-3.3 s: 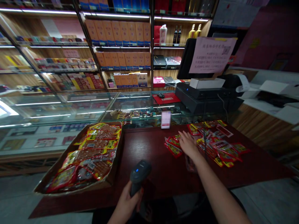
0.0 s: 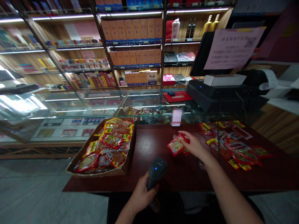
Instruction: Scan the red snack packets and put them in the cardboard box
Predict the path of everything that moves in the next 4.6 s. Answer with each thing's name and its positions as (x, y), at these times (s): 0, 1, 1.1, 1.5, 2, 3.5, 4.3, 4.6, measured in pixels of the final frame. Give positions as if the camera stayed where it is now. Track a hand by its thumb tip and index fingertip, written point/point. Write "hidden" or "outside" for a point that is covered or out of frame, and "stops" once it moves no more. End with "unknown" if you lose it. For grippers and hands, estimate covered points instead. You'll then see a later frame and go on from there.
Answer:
black barcode scanner: (156, 172) (154, 172) (154, 174) (152, 180) (155, 170) (154, 169) (149, 174) (152, 169)
small red snack packet: (176, 146) (120, 138) (108, 143) (108, 143) (113, 141) stops
long clear snack packet: hidden (181, 147) (181, 147) (181, 147) (181, 142) (143, 129) (99, 134) (101, 130)
left hand: (160, 186)/(159, 179) (158, 188)/(159, 174) (158, 189)/(158, 175) (160, 187)/(159, 175) (160, 182)/(158, 173) (158, 184)/(157, 173) (157, 183)/(155, 173) (156, 181)/(154, 174)
right hand: (181, 141)/(178, 132) (122, 139)/(122, 130) (110, 144)/(109, 135) (100, 150)/(102, 143) (186, 146)/(188, 143) (144, 134)/(145, 126) (100, 129)/(91, 124) (168, 135)/(166, 130)

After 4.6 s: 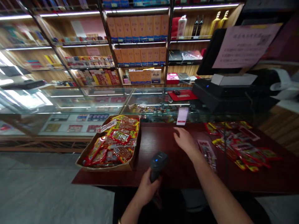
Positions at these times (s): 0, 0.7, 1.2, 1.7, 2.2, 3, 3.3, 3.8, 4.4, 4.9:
black barcode scanner: (158, 165) (160, 164) (161, 166) (166, 171) (160, 165) (159, 164) (158, 164) (160, 164) (161, 164) (158, 163)
small red snack packet: (187, 145) (183, 142) (186, 144) (184, 143) (165, 129) (104, 134) (108, 129) (108, 129) hidden hidden
long clear snack packet: (208, 154) (208, 154) (208, 154) (208, 154) (208, 154) (208, 154) (208, 154) (204, 148) (198, 142) (184, 135)
left hand: (163, 176)/(160, 169) (165, 176)/(162, 170) (165, 178)/(163, 173) (166, 185)/(166, 183) (164, 179)/(163, 169) unknown
right hand: (174, 132)/(171, 127) (185, 149)/(184, 141) (188, 142)/(190, 134) (185, 141)/(185, 135) (168, 130)/(171, 121) (105, 135)/(104, 137) (138, 126)/(132, 126) (203, 152)/(209, 151) (199, 143)/(194, 136) (185, 137)/(185, 131)

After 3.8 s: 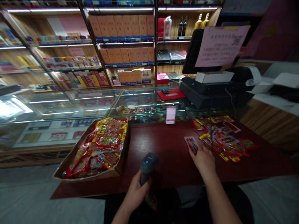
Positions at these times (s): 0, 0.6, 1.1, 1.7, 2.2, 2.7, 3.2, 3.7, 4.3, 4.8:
long clear snack packet: (192, 146) (185, 141) (171, 135) (169, 138) (167, 138) (166, 139) (164, 139) (129, 129) (121, 131) (121, 131)
right hand: (191, 149)/(197, 147) (185, 141)/(181, 135) (172, 136)/(173, 130) (171, 142)/(166, 136) (166, 140)/(175, 128) (165, 141)/(171, 132) (163, 141)/(171, 131) (130, 134)/(130, 120) (172, 137)/(171, 133) (181, 159)/(180, 146)

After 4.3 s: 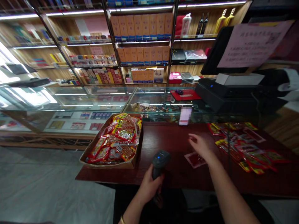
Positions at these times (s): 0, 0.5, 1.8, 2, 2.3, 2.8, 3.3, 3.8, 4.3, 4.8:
black barcode scanner: (160, 163) (160, 162) (164, 169) (166, 170) (166, 170) (167, 171) (164, 167) (162, 166) (161, 163) (162, 162)
small red snack packet: (195, 159) (197, 156) (196, 149) (190, 148) (185, 146) (183, 143) (155, 130) (125, 128) stops
bunch of red and yellow snack packets: (248, 156) (248, 156) (248, 156) (248, 156) (248, 156) (248, 156) (248, 156) (248, 156) (247, 146) (231, 148)
left hand: (164, 175)/(161, 167) (165, 174)/(162, 169) (168, 183)/(166, 177) (169, 186)/(167, 181) (170, 185)/(168, 182) (169, 186)/(169, 178) (165, 183)/(166, 168) (166, 182)/(165, 169) (166, 175)/(162, 173) (168, 175)/(163, 173)
right hand: (187, 138)/(184, 133) (194, 161)/(193, 148) (195, 145)/(194, 138) (190, 144)/(189, 138) (186, 143)/(185, 138) (186, 140)/(186, 135) (161, 124)/(160, 122) (139, 124)/(137, 121) (230, 136)/(240, 133) (205, 142)/(207, 136)

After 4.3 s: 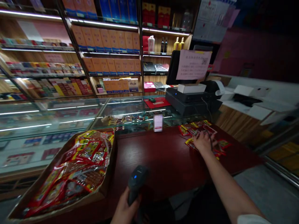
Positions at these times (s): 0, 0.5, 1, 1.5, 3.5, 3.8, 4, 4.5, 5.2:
black barcode scanner: (137, 181) (139, 180) (138, 182) (140, 184) (137, 183) (137, 181) (136, 180) (136, 179) (143, 188)
long clear snack packet: hidden (176, 142) (170, 143) (161, 149) (90, 169) stops
small red snack packet: hidden hidden hidden hidden hidden hidden (165, 150) (159, 153) (156, 152)
bunch of red and yellow snack packets: (206, 144) (191, 150) (186, 156) stops
left hand: (143, 194)/(139, 193) (144, 193)/(140, 193) (144, 194)/(141, 190) (145, 200)/(143, 187) (142, 198)/(140, 180) (143, 193)/(140, 180) (142, 189)/(139, 183) (143, 189)/(138, 189) (149, 207)/(145, 201)
right hand: (196, 136)/(202, 132) (178, 146)/(179, 140) (168, 145)/(173, 139) (160, 152)/(160, 149) unknown

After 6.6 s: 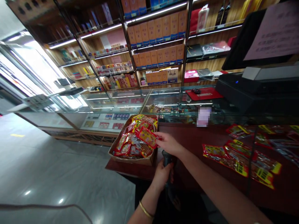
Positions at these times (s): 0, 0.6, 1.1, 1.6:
black barcode scanner: (168, 159) (168, 155) (169, 155) (176, 165)
small red snack packet: (148, 137) (125, 148) stops
small red snack packet: (214, 150) (214, 150) (207, 141) (192, 141)
left hand: (174, 162)/(171, 162) (174, 161)/(172, 161) (176, 164)/(172, 161) (184, 180)/(180, 178)
right hand: (153, 142)/(148, 135) (188, 140)/(184, 134) (209, 145)/(207, 141) (196, 150)/(199, 153)

